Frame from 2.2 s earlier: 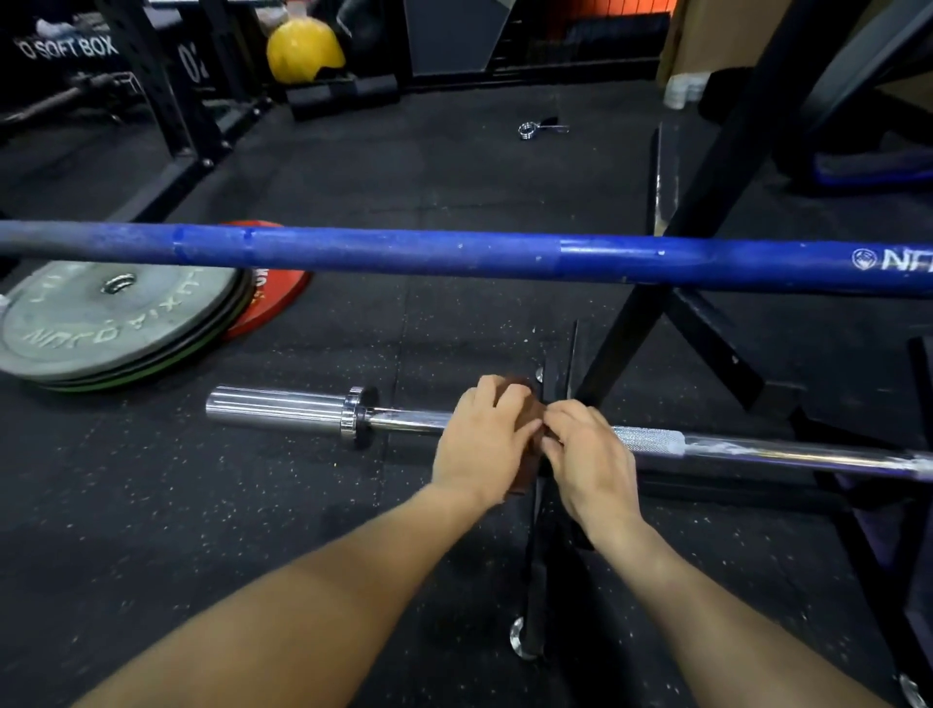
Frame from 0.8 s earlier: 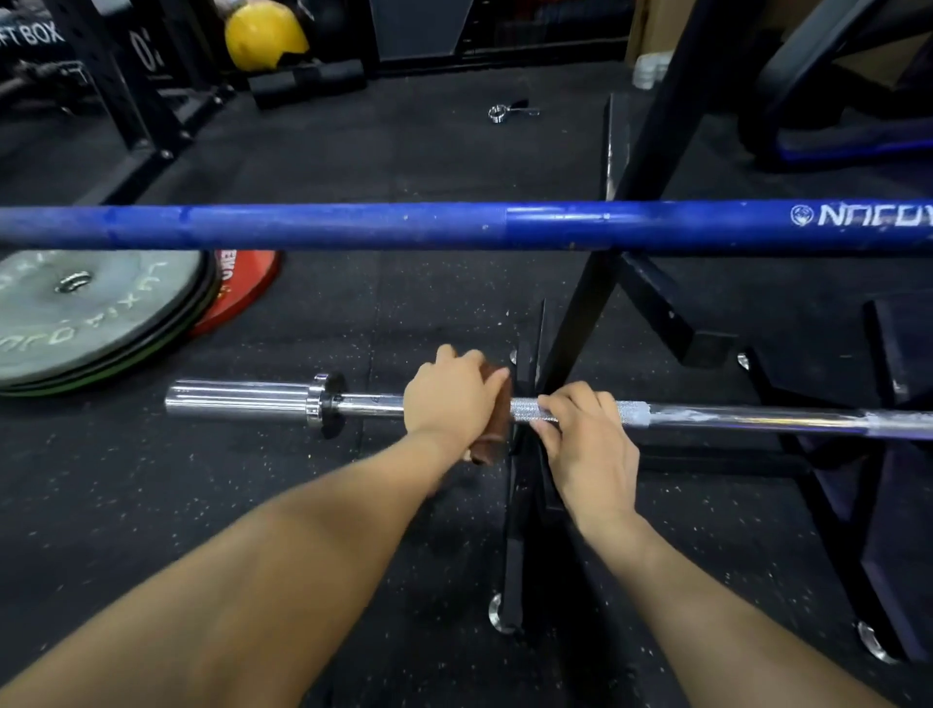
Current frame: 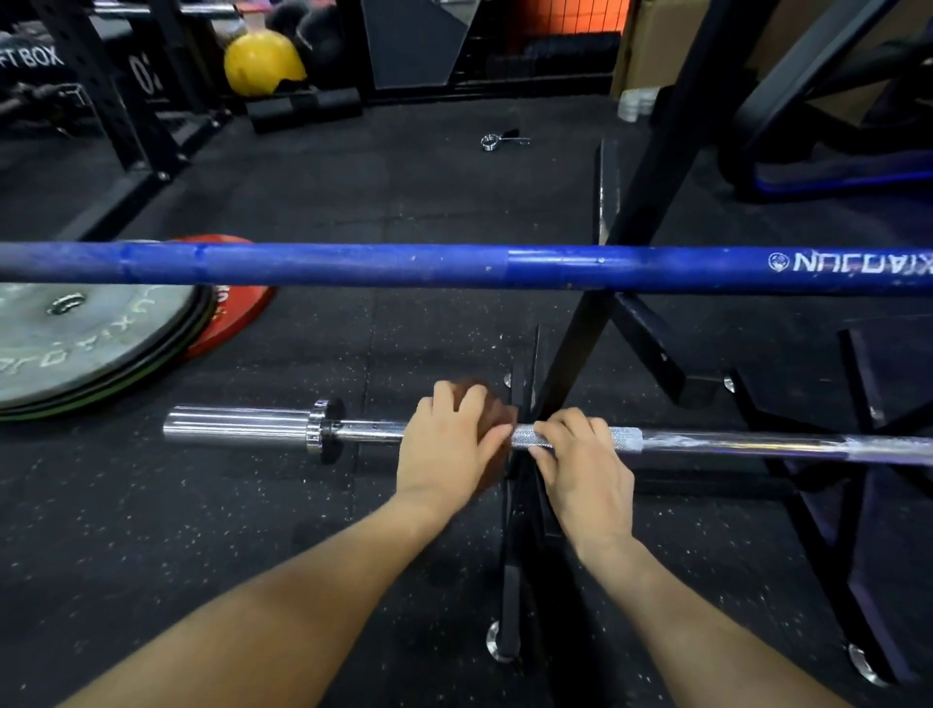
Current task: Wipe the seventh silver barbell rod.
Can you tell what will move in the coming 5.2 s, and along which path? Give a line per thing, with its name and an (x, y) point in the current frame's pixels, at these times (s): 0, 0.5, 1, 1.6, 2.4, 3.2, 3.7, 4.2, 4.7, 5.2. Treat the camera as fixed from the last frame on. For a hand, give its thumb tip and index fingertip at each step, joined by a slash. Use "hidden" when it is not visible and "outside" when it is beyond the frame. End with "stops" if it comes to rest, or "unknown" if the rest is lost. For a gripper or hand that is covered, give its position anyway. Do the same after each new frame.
brown towel: (487, 418) (459, 435) (474, 411) (473, 399) (472, 453) (496, 460) (484, 452) (475, 456) (452, 420) (483, 418)
left hand: (507, 418)/(478, 397) (494, 404)/(447, 362) (465, 392)/(446, 374) (476, 433)/(487, 406) (497, 393)/(483, 393) (510, 399)/(492, 404) (504, 384)/(483, 395) (493, 390)/(481, 396) (454, 425)/(433, 420) (494, 438)/(486, 423)

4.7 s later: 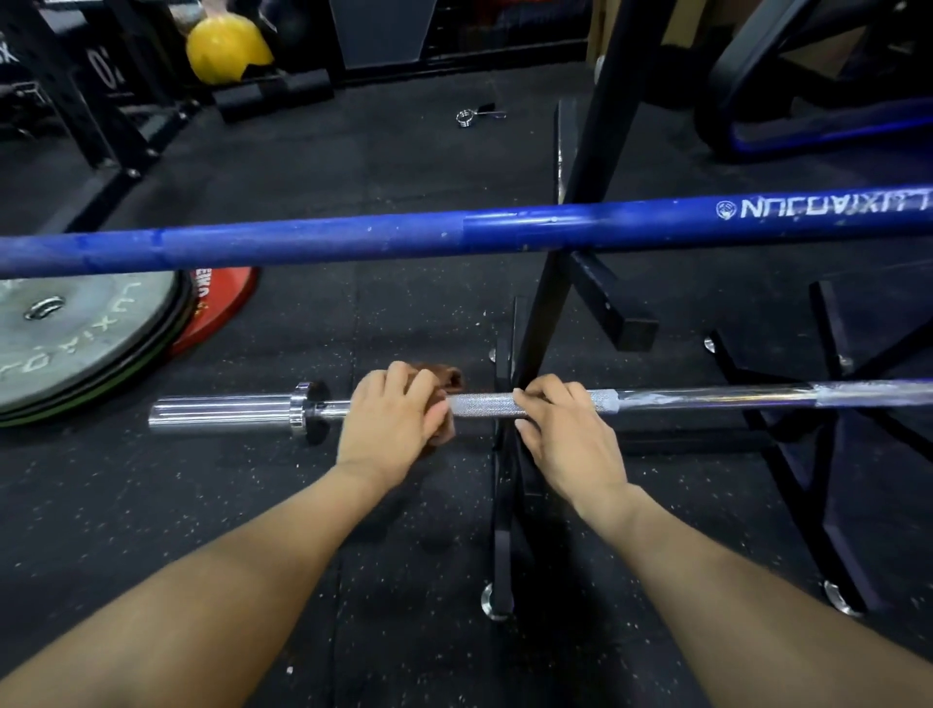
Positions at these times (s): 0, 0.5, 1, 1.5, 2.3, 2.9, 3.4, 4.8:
brown towel: (433, 394) (463, 389) (448, 388) (447, 403) (458, 402) (468, 395) (357, 393) (366, 405)
left hand: (435, 398)/(415, 395) (473, 408)/(467, 395) (447, 422)/(444, 387) (427, 424)/(437, 374) (444, 398)/(435, 375) (474, 409)/(458, 376) (362, 420)/(352, 374) (374, 445)/(370, 403)

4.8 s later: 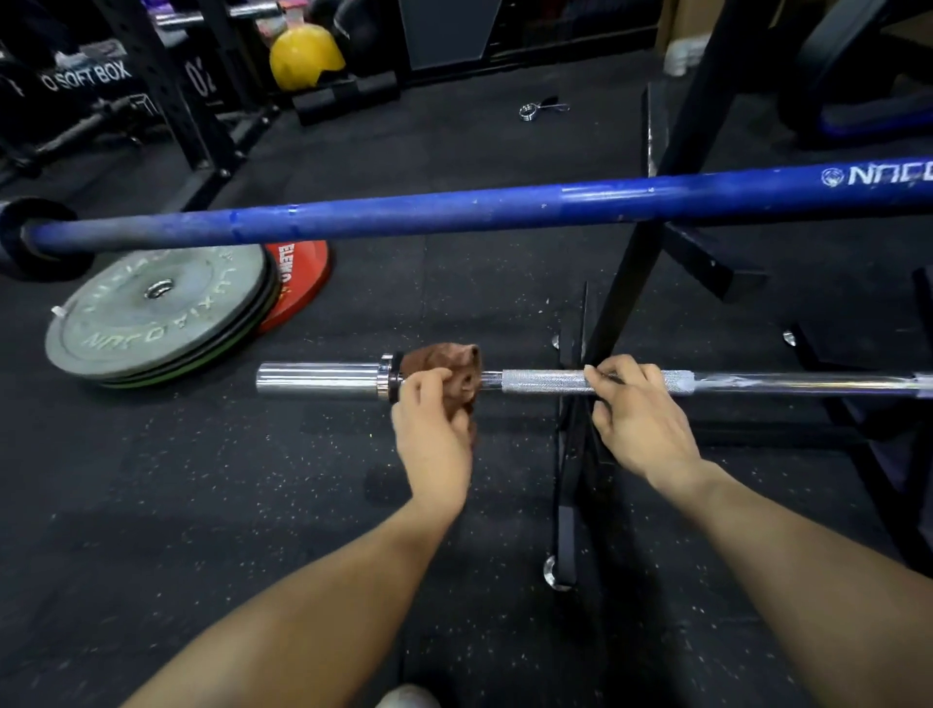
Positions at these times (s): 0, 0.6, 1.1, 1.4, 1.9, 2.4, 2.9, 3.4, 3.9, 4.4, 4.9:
brown towel: (448, 375) (500, 363) (585, 377) (608, 388) (684, 386) (740, 364) (715, 375) (703, 377) (725, 379) (707, 380) (693, 396)
left hand: (453, 412)/(451, 374) (483, 377)/(489, 341) (569, 412)/(584, 379) (592, 401)/(604, 378) (682, 391)/(663, 350) (720, 416)/(741, 382) (618, 401)/(620, 364) (623, 404)/(627, 364) (618, 413)/(630, 362) stops
right hand: (602, 397)/(588, 365) (621, 428)/(595, 376) (672, 420)/(664, 368) (675, 404)/(667, 358) (714, 372)/(703, 352) (723, 345)/(724, 304) (700, 394)/(682, 351) (685, 388)/(663, 345) (669, 375)/(665, 365) (658, 384)/(667, 380) (642, 376)/(656, 362)

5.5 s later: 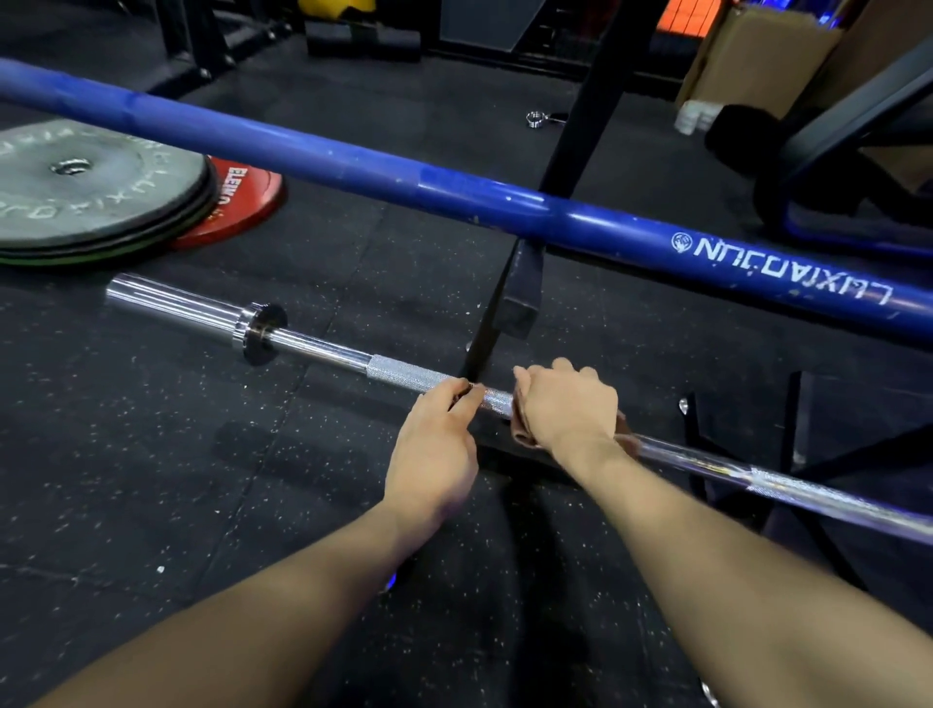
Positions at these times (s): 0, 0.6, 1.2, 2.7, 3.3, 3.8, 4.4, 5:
brown towel: (554, 420) (563, 412) (540, 421) (553, 422) (591, 439) (587, 438) (587, 439) (619, 454)
left hand: (453, 424)/(477, 379) (456, 421)/(476, 376) (462, 417)/(475, 377) (459, 434)/(474, 385) (466, 440)/(485, 389) (498, 427)/(528, 381) (510, 409)/(524, 379) (516, 410)/(521, 388)
right hand: (522, 365)/(533, 377) (515, 418)/(534, 404) (493, 392)/(510, 395) (514, 370)/(522, 375) (540, 440)/(564, 402) (528, 428)/(557, 407) (524, 410)/(548, 387) (572, 444)/(602, 417)

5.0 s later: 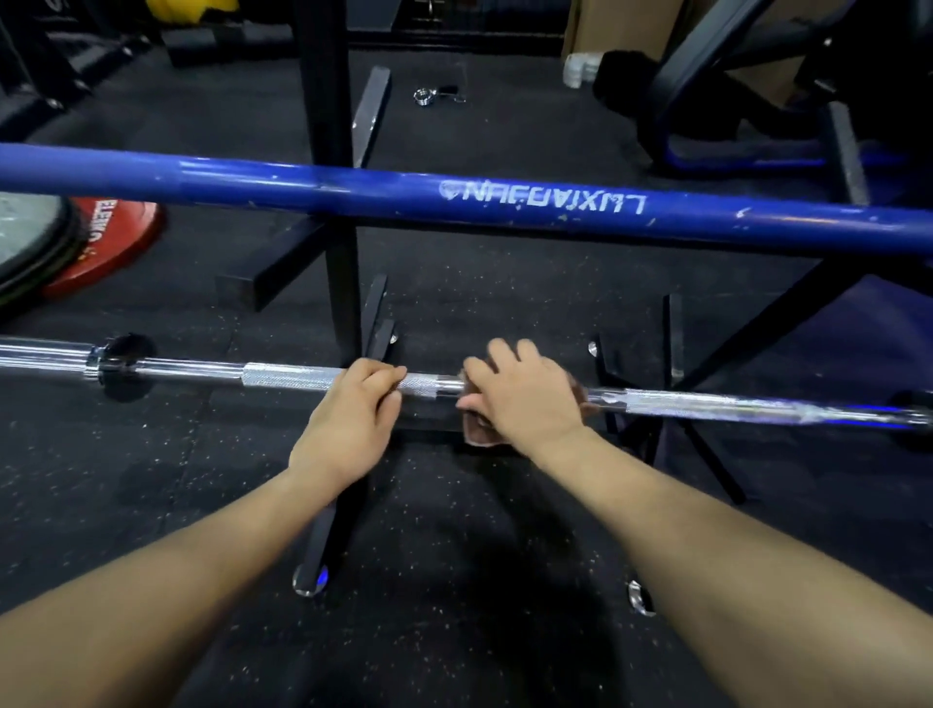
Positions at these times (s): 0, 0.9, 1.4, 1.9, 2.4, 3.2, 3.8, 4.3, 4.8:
brown towel: (510, 406) (598, 395) (600, 388) (608, 396) (613, 396) (626, 390) (623, 395) (627, 399) (599, 391)
left hand: (396, 387)/(403, 364) (501, 384)/(484, 366) (501, 383)/(482, 371) (502, 385)/(482, 375) (502, 384)/(483, 372) (502, 383)/(484, 373) (503, 386)/(482, 377) (502, 406)/(501, 372) (434, 390)/(431, 360)
right hand: (464, 407)/(489, 375) (561, 384)/(583, 380) (576, 383)/(593, 388) (594, 379)/(612, 384) (603, 375)/(622, 383) (618, 385)/(632, 378) (620, 383)/(633, 386) (624, 391)/(630, 367) (595, 383)/(600, 370)

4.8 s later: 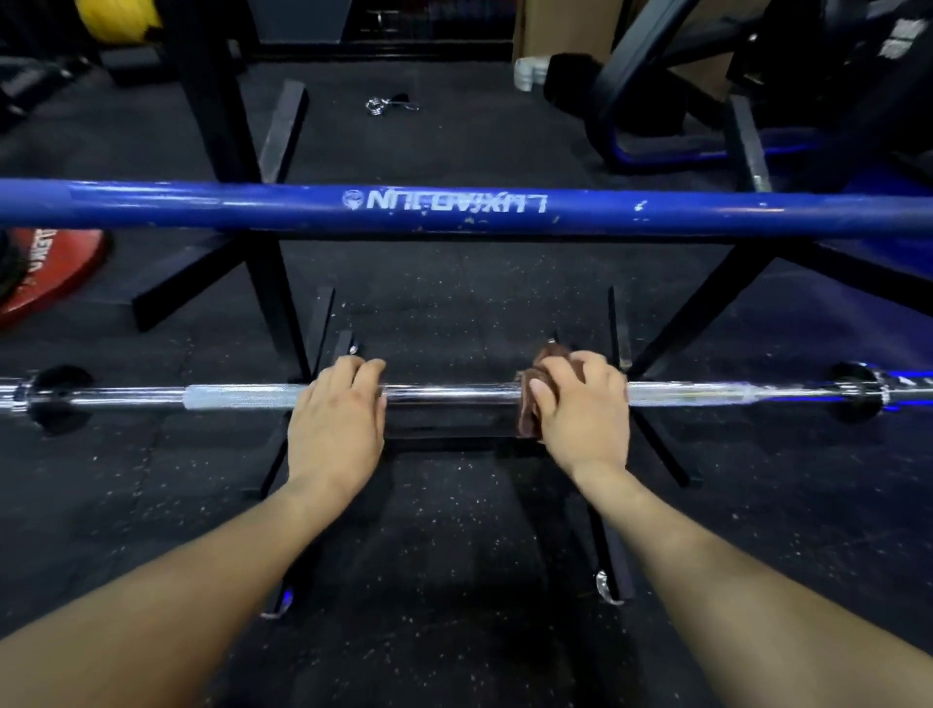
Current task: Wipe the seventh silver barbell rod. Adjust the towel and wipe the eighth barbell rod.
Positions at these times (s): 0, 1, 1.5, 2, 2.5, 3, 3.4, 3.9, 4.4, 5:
brown towel: (547, 387) (606, 380) (601, 390) (654, 439) (677, 462) (687, 476) (633, 449) (607, 394) (553, 411) (555, 392)
left hand: (380, 398)/(376, 368) (453, 387)/(461, 358) (522, 382)/(535, 349) (567, 350)/(559, 399) (595, 385)/(607, 333) (657, 429)/(593, 365) (634, 444)/(614, 431) (530, 382)/(526, 360) stops
right hand: (541, 379)/(548, 366) (601, 392)/(561, 347) (620, 424)/(576, 390) (636, 436)/(665, 406) (654, 487)/(665, 393) (722, 414)/(694, 409) (685, 376)/(713, 358) (601, 369)/(617, 324) (553, 357)/(550, 359) (540, 388)/(564, 368)

